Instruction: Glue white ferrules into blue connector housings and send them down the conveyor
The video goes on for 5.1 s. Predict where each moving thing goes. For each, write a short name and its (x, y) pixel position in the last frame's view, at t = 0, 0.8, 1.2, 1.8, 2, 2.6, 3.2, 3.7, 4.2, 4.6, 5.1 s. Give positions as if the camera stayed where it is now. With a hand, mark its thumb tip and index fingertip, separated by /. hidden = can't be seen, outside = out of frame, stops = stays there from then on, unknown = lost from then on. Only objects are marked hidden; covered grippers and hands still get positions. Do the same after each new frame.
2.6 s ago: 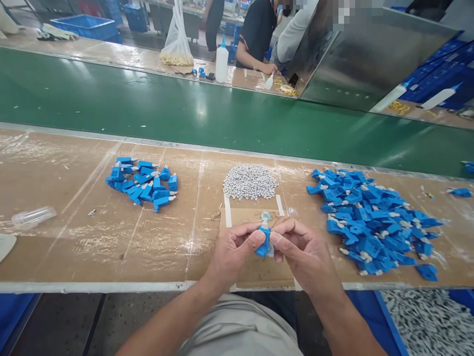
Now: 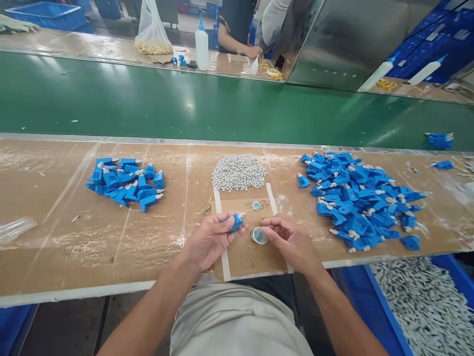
blue connector housing with white tip: (236, 222) (245, 226) (251, 231) (250, 232) (250, 230) (242, 225) (230, 220) (230, 221) (234, 217) (239, 223) (237, 220)
thin wooden glue pick: (264, 229) (272, 226) (267, 220) (263, 221) (262, 223) (269, 228) (252, 230) (252, 230) hidden hidden hidden
left hand: (240, 220)/(243, 218) (246, 221)/(250, 226) (250, 224)/(259, 230) (250, 224)/(257, 232) (251, 224)/(255, 231) (241, 218)/(242, 225) (231, 214)/(230, 221) (229, 213)/(231, 222) (233, 208)/(240, 215) (239, 214)/(244, 221) (237, 213)/(244, 217)
right hand: (264, 229)/(261, 228) (282, 221)/(277, 223) (282, 221)/(279, 218) (273, 223)/(269, 223) (274, 226)/(269, 225) (281, 226)/(277, 226) (253, 189)/(248, 192) (247, 187)/(246, 196) (251, 203)/(248, 211) (252, 211)/(249, 217) (247, 211)/(245, 212)

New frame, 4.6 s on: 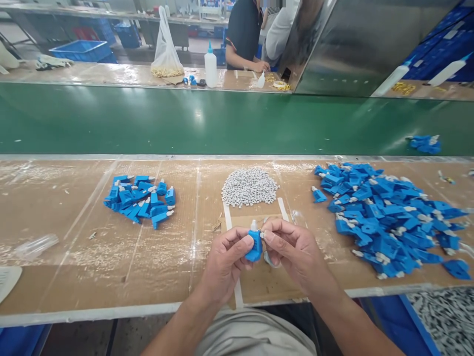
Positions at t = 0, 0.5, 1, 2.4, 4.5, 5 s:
blue connector housing with white tip: (318, 196) (318, 196) (318, 196) (318, 196) (321, 197) (283, 219)
left hand: (253, 236)/(258, 243) (251, 235)/(258, 239) (257, 236)/(265, 242) (258, 238)/(266, 244) (205, 214)/(206, 207) (292, 225)/(289, 201)
right hand: (267, 234)/(263, 239) (261, 234)/(259, 233) (268, 237)/(258, 227) (279, 230)/(266, 247) (312, 199)/(319, 206) (284, 228)/(282, 215)

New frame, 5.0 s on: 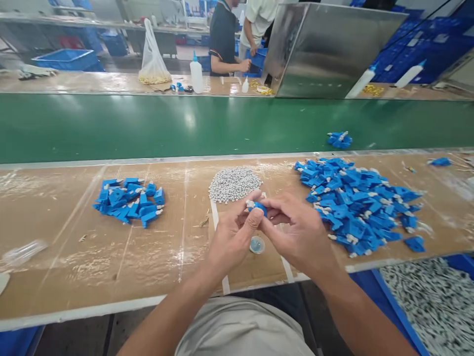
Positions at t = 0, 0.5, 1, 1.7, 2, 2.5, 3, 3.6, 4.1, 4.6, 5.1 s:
blue connector housing with white tip: (258, 209) (230, 228) (224, 231) (230, 236) (230, 235) (228, 235) (226, 236) (225, 237) (223, 238) (221, 238) (232, 244)
thin wooden glue pick: hidden (259, 242) (258, 246) (266, 241) (262, 252) (270, 255) (275, 252) (274, 251) (268, 244) (268, 245) (274, 240)
left hand: (262, 211)/(262, 193) (229, 219)/(232, 218) (227, 224)/(230, 221) (234, 230)/(238, 229) (233, 229)/(237, 229) (232, 229)/(236, 230) (231, 229)/(234, 230) (231, 231)/(233, 231) (230, 232)/(232, 230) (229, 232)/(232, 231) (239, 235)/(247, 239)
right hand: (257, 215)/(256, 205) (261, 238)/(259, 237) (262, 247)/(259, 253) (271, 235)/(268, 238) (270, 258)/(261, 261) (277, 256)/(271, 260) (285, 255)/(280, 255) (286, 253)/(283, 256) (273, 246)/(268, 249) (269, 247)/(265, 251) (287, 237)/(284, 239)

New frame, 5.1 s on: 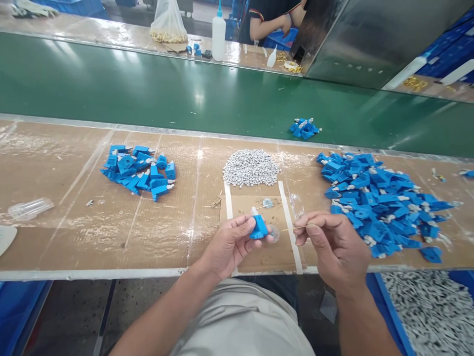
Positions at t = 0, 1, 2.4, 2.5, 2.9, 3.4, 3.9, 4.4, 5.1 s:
blue connector housing with white tip: (258, 227) (268, 236) (251, 232) (245, 231) (232, 226) (229, 230) (230, 231) (230, 232) (225, 225)
thin wooden glue pick: (289, 228) (280, 226) (277, 229) (273, 228) (266, 232) stops
left hand: (257, 219)/(264, 224) (269, 226)/(278, 238) (250, 224)/(259, 229) (244, 223)/(252, 226) (230, 220)/(238, 219) (227, 222)/(236, 224) (229, 222)/(237, 224) (228, 222)/(237, 224) (221, 215)/(231, 215)
right hand: (311, 227)/(308, 229) (293, 226)/(292, 226) (286, 231)/(282, 230) (285, 229)/(278, 227) (269, 187)/(264, 190) (253, 183)/(252, 189) (253, 176)/(251, 183) (242, 185)/(238, 194) (248, 181)/(241, 176)

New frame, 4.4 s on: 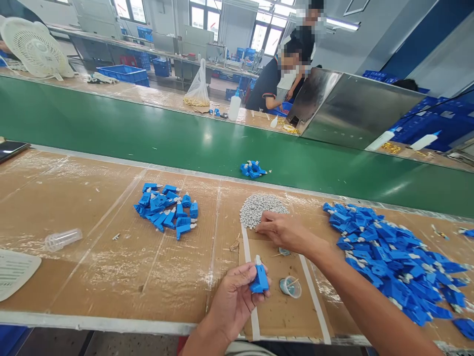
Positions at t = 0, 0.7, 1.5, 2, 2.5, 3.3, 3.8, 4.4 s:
blue connector housing with white tip: (260, 279) (256, 270) (268, 265) (272, 275) (273, 278) (274, 285) (283, 283) (282, 298)
small white ferrule: hidden (278, 228) (286, 248) (282, 264) (282, 267) (281, 272) hidden hidden
left hand: (258, 266)/(265, 269) (253, 259)/(261, 260) (267, 253)/(275, 259) (271, 260)/(278, 275) (271, 266)/(278, 276) (273, 269)/(279, 281) (289, 267)/(284, 285) (296, 287)/(294, 300)
right hand: (264, 228)/(259, 236) (281, 228)/(271, 221) (287, 250)/(283, 249) (288, 266)/(281, 269) (298, 268)/(283, 270) (295, 275)/(281, 277) (307, 274)/(286, 251) (299, 292)/(280, 273)

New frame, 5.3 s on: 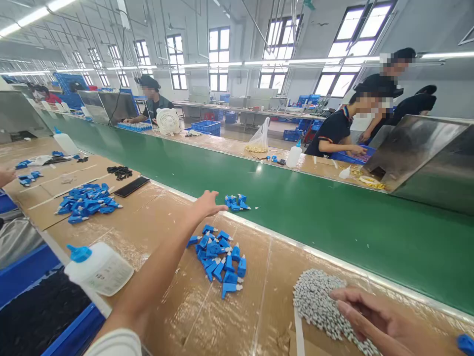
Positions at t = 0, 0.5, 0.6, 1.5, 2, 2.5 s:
small bunch of blue connectors: (237, 203) (237, 202) (237, 202) (232, 199) (222, 201) (220, 200)
left hand: (226, 209)/(216, 196) (243, 200)/(241, 196) (244, 200)/(242, 197) (226, 193)/(224, 192) (218, 197)/(216, 197) (217, 195)/(215, 194)

